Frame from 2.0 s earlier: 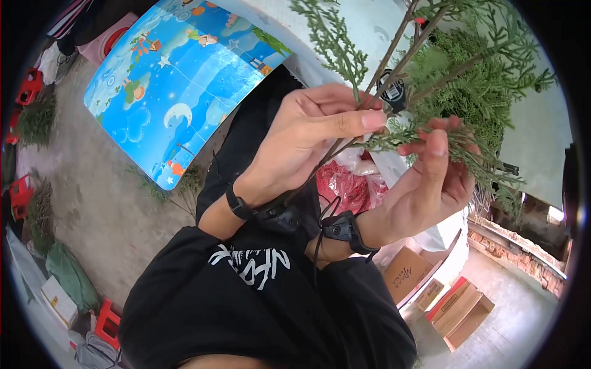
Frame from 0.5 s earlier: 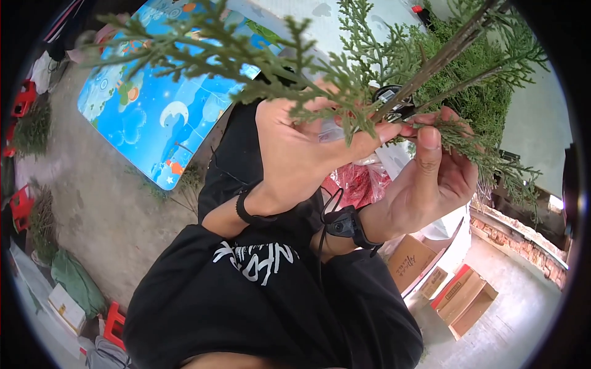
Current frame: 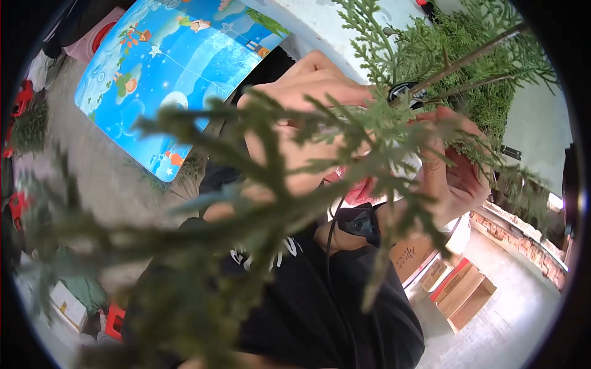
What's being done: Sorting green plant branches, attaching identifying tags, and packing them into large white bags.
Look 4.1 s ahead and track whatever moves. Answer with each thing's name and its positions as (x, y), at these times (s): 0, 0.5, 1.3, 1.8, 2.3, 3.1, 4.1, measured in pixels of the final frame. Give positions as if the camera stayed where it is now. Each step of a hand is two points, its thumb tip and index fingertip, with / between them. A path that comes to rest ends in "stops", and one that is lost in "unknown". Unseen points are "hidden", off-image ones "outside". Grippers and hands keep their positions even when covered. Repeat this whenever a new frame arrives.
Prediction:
long-stemmed green branch: (386, 109) (374, 105) (388, 103) (358, 100) (362, 103) (364, 102) (362, 95)
small green sprig: (485, 157) (481, 163) (478, 162) (475, 155) (472, 150) (461, 162) (458, 149)
left hand: (373, 127)/(358, 107) (384, 123)/(370, 94) (361, 118)/(354, 92) (374, 120)/(357, 97) (373, 121)/(344, 105) (369, 112)/(361, 96) (365, 114)/(352, 89)
right hand: (418, 128)/(453, 116) (413, 116)/(450, 109) (405, 119)/(445, 109) (414, 111)/(440, 98) (402, 116)/(438, 108) (408, 116)/(431, 98) (380, 105)/(413, 89)

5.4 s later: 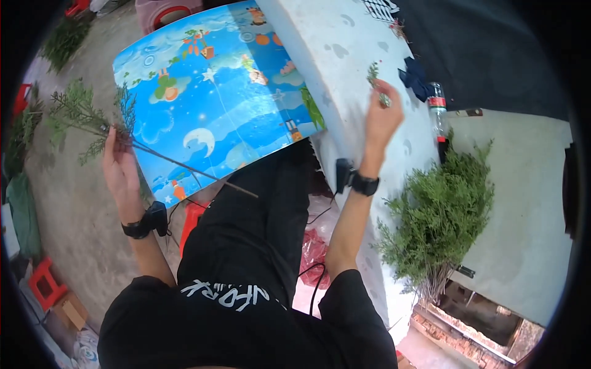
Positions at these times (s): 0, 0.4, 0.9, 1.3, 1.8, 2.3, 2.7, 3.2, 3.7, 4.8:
long-stemmed green branch: (113, 135) (138, 112) (331, 146) (242, 62) (239, 47) (244, 74) (253, 69) (262, 63) (263, 41) (237, 15)
left hand: (110, 135)/(115, 125) (142, 121)/(146, 111) (334, 180)/(318, 163) (251, 92)/(249, 85) (246, 49)/(242, 56) (258, 107)/(249, 108) (271, 95)/(267, 101) (271, 97)/(268, 105) (270, 99)/(268, 109) (85, 162)/(99, 174)
right hand: (367, 94)/(371, 86) (334, 130)/(338, 117) (269, 209)/(268, 195) (322, 255)/(323, 238) (360, 267)/(360, 259) (347, 242)/(346, 233) (359, 226)/(358, 216) (384, 195)/(394, 194) (384, 214)/(390, 207) (384, 215)/(398, 201)

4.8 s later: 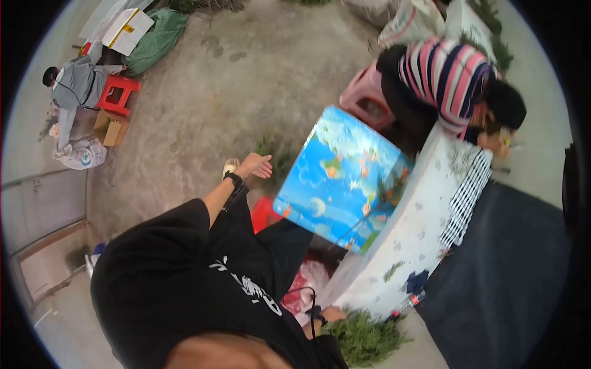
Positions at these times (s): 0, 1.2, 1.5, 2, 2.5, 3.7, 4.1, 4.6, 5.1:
left hand: (270, 155)/(269, 167) (97, 59)/(104, 60) (119, 20)/(126, 21) outside outside outside outside outside outside
right hand: (338, 310)/(349, 312) (213, 44)/(218, 45) (184, 5)/(189, 4) outside outside outside outside outside outside

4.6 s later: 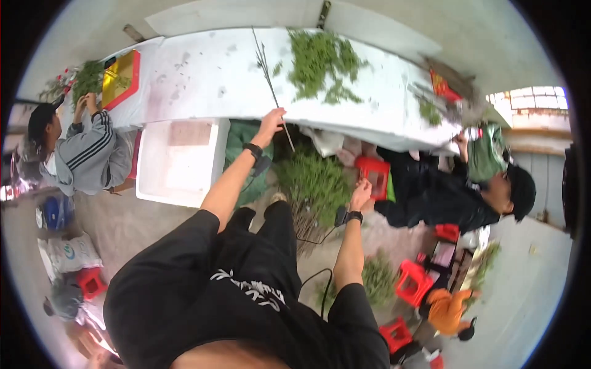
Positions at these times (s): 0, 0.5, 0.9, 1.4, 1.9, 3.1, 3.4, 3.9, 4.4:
left hand: (283, 110)/(285, 109) (311, 104)/(300, 85) (307, 105)/(299, 88) (308, 106)/(298, 88) (220, 132)/(210, 122) (153, 355)/(154, 353) (140, 350)/(142, 348) (119, 350)/(120, 347) (110, 349)/(111, 346)
right hand: (362, 179)/(362, 178) (320, 101)/(320, 82) (318, 111)/(319, 92) (331, 131)/(336, 112) (335, 117)/(348, 98) (138, 305)/(144, 299) (123, 312)/(128, 307) (100, 318)/(104, 314) (92, 323)/(96, 320)

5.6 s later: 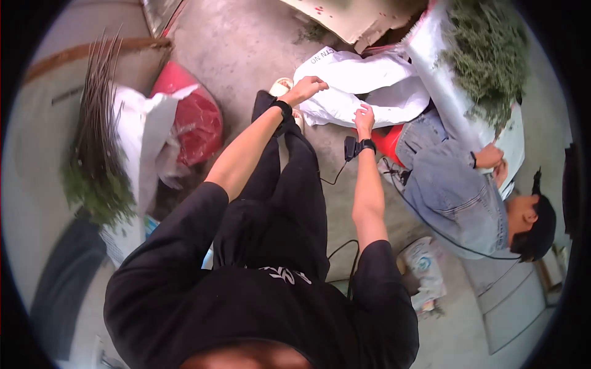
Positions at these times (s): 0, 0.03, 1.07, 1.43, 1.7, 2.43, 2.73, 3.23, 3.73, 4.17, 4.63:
large bunch of green sprigs: hidden hidden (356, 75) (331, 93) (333, 94) (339, 97) (366, 81) (369, 83) (279, 65) (177, 175) (174, 244)
white woven sack: (360, 88) (360, 88) (360, 88) (335, 85) (330, 88) (342, 93) (361, 94) stops
left hand: (324, 89)/(323, 89) (325, 89)/(324, 89) (329, 71)/(322, 65) (323, 88)/(323, 79) (320, 84)/(320, 80) (328, 84)/(336, 84) (372, 80)/(356, 71) (370, 84)/(355, 73) (277, 74)/(264, 70) (175, 190)/(172, 183) (173, 251)/(180, 243)
right hand: (359, 111)/(361, 105) (358, 110)/(361, 104) (351, 81)/(368, 91) (334, 86)/(354, 90) (334, 89)/(344, 85) (352, 88)/(348, 87) (370, 83)/(364, 79) (368, 90)/(363, 86) (286, 79)/(283, 70) (186, 182)/(185, 171) (177, 246)/(178, 236)

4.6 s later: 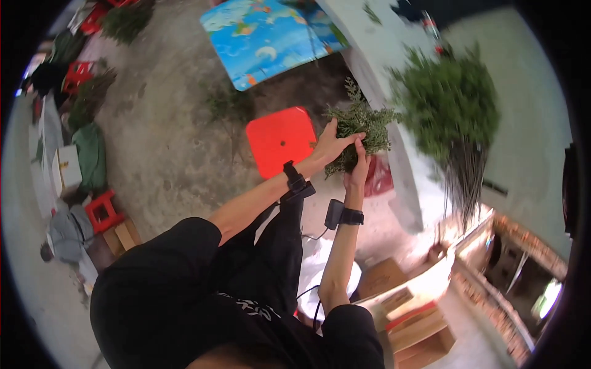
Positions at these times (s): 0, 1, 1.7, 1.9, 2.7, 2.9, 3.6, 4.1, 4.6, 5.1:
large bunch of green sprigs: (358, 131) (256, 26) (274, 25) (281, 26) (281, 26) (281, 26) (281, 26) hidden hidden hidden
white woven sack: (323, 275) (323, 275) (323, 275) (323, 275) (323, 275) (323, 275) (323, 275) (323, 275) (319, 246) (332, 249)
handful of green sprigs: hidden hidden hidden hidden hidden hidden (339, 276) (339, 276) (331, 253) (334, 261)
left hand: (359, 135)/(342, 121) (240, 12)/(245, 20) (279, 24)/(282, 6) (279, 10)/(287, 1) (264, 26)/(264, 17) (278, 88)/(280, 84) (357, 264)/(355, 264) (346, 267)/(347, 265) (328, 239)/(340, 245) (344, 238)/(346, 238)
right hand: (357, 142)/(356, 135) (266, 24)/(288, 29) (307, 203)/(306, 204) (292, 234)/(289, 235) (304, 285)/(300, 283) (296, 278)/(293, 276) (322, 281)/(323, 280) (336, 263)/(333, 267) (329, 233)/(329, 238) (335, 249)/(333, 252)

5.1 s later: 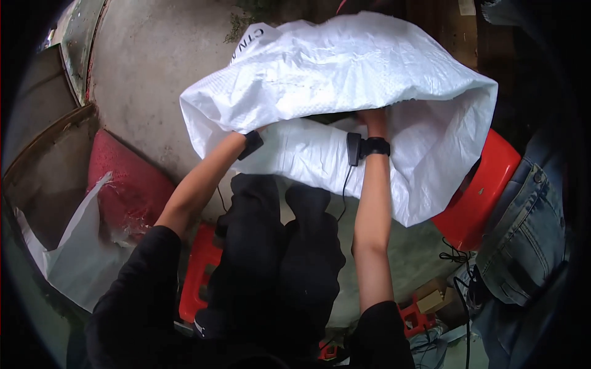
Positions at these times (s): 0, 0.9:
white woven sack: (340, 115) (359, 136)
handful of green sprigs: (355, 120) (377, 159)
left hand: (298, 110)/(299, 95) (358, 121)/(362, 122)
right hand: (337, 105)/(350, 96) (349, 128)/(357, 117)

